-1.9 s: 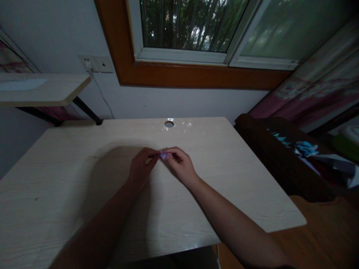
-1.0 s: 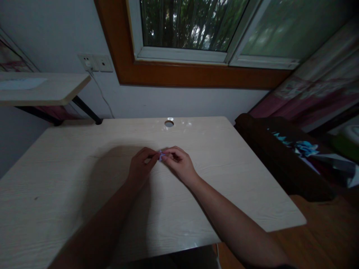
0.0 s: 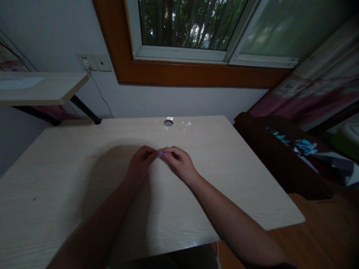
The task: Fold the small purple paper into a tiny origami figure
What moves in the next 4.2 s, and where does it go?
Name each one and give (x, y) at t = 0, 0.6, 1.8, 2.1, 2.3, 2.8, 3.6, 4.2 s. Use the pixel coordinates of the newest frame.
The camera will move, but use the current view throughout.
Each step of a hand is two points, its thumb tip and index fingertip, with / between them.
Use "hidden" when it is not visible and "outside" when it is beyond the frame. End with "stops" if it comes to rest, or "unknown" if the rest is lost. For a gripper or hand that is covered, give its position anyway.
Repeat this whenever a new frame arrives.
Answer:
right hand: (163, 155)/(162, 153) (164, 154)/(163, 154) (164, 153)/(163, 155) (163, 155)/(163, 156) (163, 154)/(164, 156) (164, 154)/(164, 156) (163, 156)/(164, 159) (164, 156)/(167, 148)

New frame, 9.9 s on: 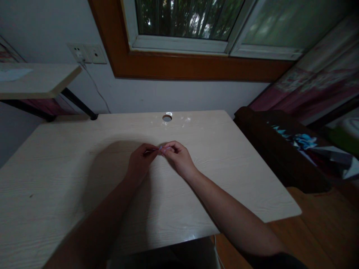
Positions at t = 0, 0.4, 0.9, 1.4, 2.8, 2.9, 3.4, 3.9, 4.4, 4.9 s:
left hand: (158, 151)/(157, 149) (159, 151)/(156, 150) (159, 151)/(148, 143) (159, 152)/(147, 144) (158, 152)/(145, 148) (158, 152)/(145, 148) (158, 152)/(144, 149) (158, 152)/(144, 149) (157, 151)/(144, 148) (157, 150)/(147, 146)
right hand: (162, 150)/(165, 149) (162, 151)/(165, 149) (162, 151)/(168, 145) (162, 152)/(168, 145) (161, 152)/(165, 145) (161, 152)/(165, 145) (162, 152)/(167, 146) (165, 149)/(170, 142) (170, 143)/(171, 138) (161, 151)/(160, 150)

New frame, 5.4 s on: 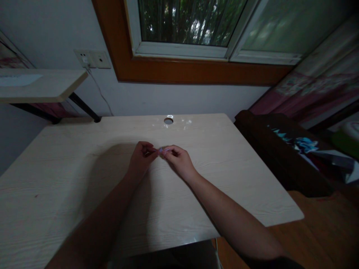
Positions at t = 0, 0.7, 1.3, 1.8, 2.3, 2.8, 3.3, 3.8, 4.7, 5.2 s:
left hand: (159, 153)/(150, 147) (159, 153)/(150, 149) (157, 150)/(155, 149) (157, 150)/(155, 150) (158, 151)/(155, 149) (160, 153)/(158, 153) (159, 153)/(158, 153) stops

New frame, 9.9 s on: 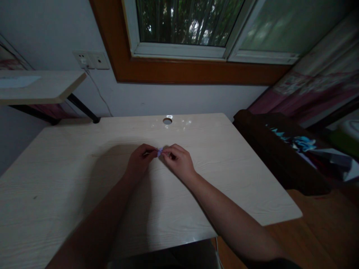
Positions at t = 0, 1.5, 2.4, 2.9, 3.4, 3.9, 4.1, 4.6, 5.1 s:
left hand: (157, 153)/(156, 152) (158, 153)/(156, 153) (159, 154)/(159, 151) (156, 151)/(155, 148) (155, 151)/(154, 148) (157, 152)/(153, 145) (156, 154)/(153, 144) (143, 148)/(141, 141) (142, 147)/(139, 141)

